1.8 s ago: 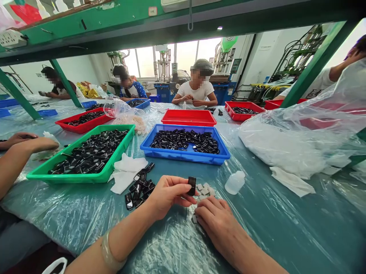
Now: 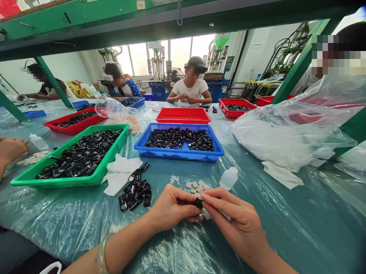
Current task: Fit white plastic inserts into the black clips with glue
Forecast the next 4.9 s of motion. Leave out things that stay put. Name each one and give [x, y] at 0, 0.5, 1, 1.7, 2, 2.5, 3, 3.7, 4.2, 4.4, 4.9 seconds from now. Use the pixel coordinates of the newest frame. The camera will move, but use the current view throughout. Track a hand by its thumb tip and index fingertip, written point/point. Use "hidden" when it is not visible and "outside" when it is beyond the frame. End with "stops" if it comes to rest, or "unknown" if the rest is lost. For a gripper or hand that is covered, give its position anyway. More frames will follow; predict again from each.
black plastic clip: [198, 203] [195, 205] [178, 174] [177, 180] [180, 186] [186, 185] [191, 190] [198, 205] stops
metal tweezers: hidden hidden [214, 210] [211, 212] [210, 212] [208, 218] [220, 210] hidden hidden hidden hidden
left hand: [206, 209]/[210, 207] [200, 212]/[204, 219] [185, 180]/[183, 182] [180, 186]/[177, 188] [181, 192]/[180, 193] [195, 189]/[188, 192] [198, 198]/[196, 196] [203, 213]/[203, 211] stops
right hand: [207, 203]/[196, 199] [203, 204]/[194, 206] [201, 202]/[192, 190] [198, 202]/[190, 203] [198, 203]/[190, 204] [196, 210]/[187, 205] [205, 200]/[195, 197] [206, 200]/[194, 193] [203, 197]/[200, 197] [203, 198]/[200, 197] [202, 201]/[199, 194]

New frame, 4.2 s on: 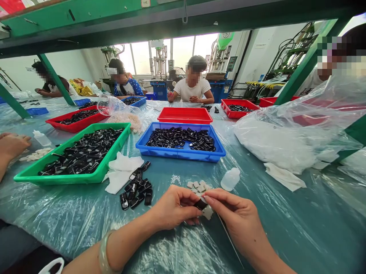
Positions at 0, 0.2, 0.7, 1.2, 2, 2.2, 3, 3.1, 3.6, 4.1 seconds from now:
black plastic clip: [201, 205] [201, 205] [199, 203] [199, 203] [199, 199] [199, 201] [127, 143] [107, 142] hidden hidden
black plastic clip: [145, 166] [145, 166] [145, 166] [145, 166] [145, 166] [145, 166] [145, 166] [145, 166] [145, 164] [155, 161]
metal tweezers: hidden hidden hidden hidden [217, 210] [218, 210] [217, 214] [217, 214] stops
left hand: [207, 213]/[206, 211] [206, 213]/[206, 211] [205, 211]/[206, 210] [205, 211]/[205, 209] [202, 209]/[202, 210] [202, 211]/[203, 211] [135, 147]/[132, 145] [119, 143]/[116, 143] [148, 164]/[146, 163] [162, 165]/[164, 166]
right hand: [205, 197]/[202, 197] [205, 198]/[202, 197] [204, 201]/[200, 194] [204, 202]/[197, 194] [205, 201]/[200, 190] [204, 202]/[200, 197] [202, 203]/[198, 189] [203, 203]/[197, 191] [203, 203]/[197, 192] [202, 203]/[195, 193]

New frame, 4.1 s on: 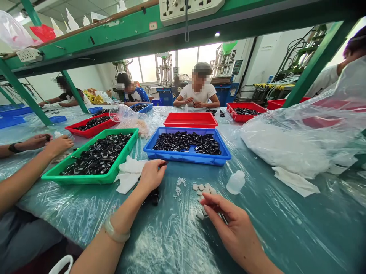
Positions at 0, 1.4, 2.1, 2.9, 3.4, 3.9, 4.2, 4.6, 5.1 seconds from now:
black plastic clip: [162, 164] [198, 196] [204, 209] stops
small translucent glue bottle: [236, 182] [235, 182] [220, 199] stops
left hand: [168, 168]/[170, 168] [202, 196]/[204, 197] [208, 218]/[210, 220] [208, 218]/[209, 220] [208, 220]/[210, 220] [208, 221]/[210, 220] [209, 220]/[210, 221] [211, 222]/[211, 224] [209, 221]/[210, 221]
right hand: [206, 204]/[200, 195] [226, 184]/[229, 176] [230, 189]/[211, 183] [229, 189]/[212, 188] [227, 192]/[212, 189] [226, 193]/[212, 190] [227, 191]/[212, 190] [228, 189]/[212, 190] [229, 188]/[213, 190]

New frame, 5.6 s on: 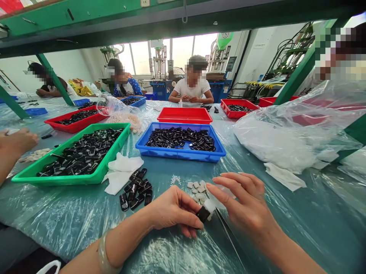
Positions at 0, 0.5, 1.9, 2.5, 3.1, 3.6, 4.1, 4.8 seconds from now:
black plastic clip: [203, 215] [202, 213] [173, 166] [175, 167] [178, 172] [184, 181] [189, 190] [201, 206]
small translucent glue bottle: [218, 201] [218, 201] [231, 178] stops
metal tweezers: [229, 233] [229, 233] [229, 233] [229, 233] hidden hidden [217, 213] hidden
left hand: [208, 227]/[208, 224] [205, 225]/[207, 222] [180, 173]/[178, 167] [182, 173]/[178, 168] [186, 176]/[181, 173] [192, 187]/[186, 182] [195, 196]/[194, 189] [206, 217]/[202, 210]
right hand: [224, 189]/[209, 189] [227, 187]/[209, 190] [228, 177]/[237, 161] [217, 192]/[214, 198] [213, 209]/[215, 223] [210, 207]/[211, 222] [210, 206]/[212, 219] [210, 200]/[206, 200]

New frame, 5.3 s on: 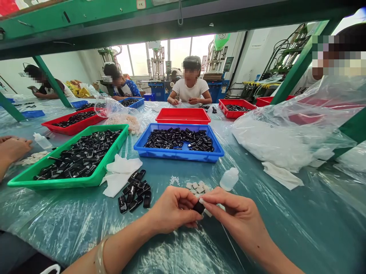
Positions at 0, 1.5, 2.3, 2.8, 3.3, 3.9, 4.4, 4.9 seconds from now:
black plastic clip: [199, 207] [197, 206] [196, 208] [183, 179] [174, 172] [188, 188] [197, 204] [199, 213]
small white plastic insert: hidden hidden hidden hidden hidden [195, 191] [200, 197] [202, 200]
left hand: [206, 218]/[202, 212] [206, 216]/[201, 209] [203, 217]/[198, 213] [191, 187]/[185, 185] [183, 177]/[178, 175] [194, 195]/[190, 190] [203, 212]/[201, 208] [202, 205]/[201, 213]
right hand: [205, 201]/[200, 203] [208, 205]/[198, 205] [203, 205]/[194, 209] [201, 202]/[194, 184] [178, 199]/[175, 205] [199, 192]/[194, 198] [205, 196]/[200, 203] [203, 197]/[201, 204]

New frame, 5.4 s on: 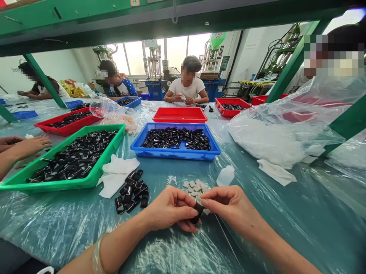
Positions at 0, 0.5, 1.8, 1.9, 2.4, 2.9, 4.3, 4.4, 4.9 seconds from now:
black plastic clip: [197, 212] [193, 208] [192, 204] [192, 206] [168, 172] hidden hidden hidden hidden
left hand: [203, 211]/[198, 213] [202, 206]/[197, 208] [196, 203]/[195, 205] [196, 204]/[194, 206] [172, 170]/[169, 172] unknown
right hand: [201, 199]/[198, 206] [199, 201]/[196, 207] [198, 202]/[192, 193] [198, 203]/[191, 196] [197, 200]/[192, 182] [191, 207]/[185, 198] [188, 210]/[183, 205] stops

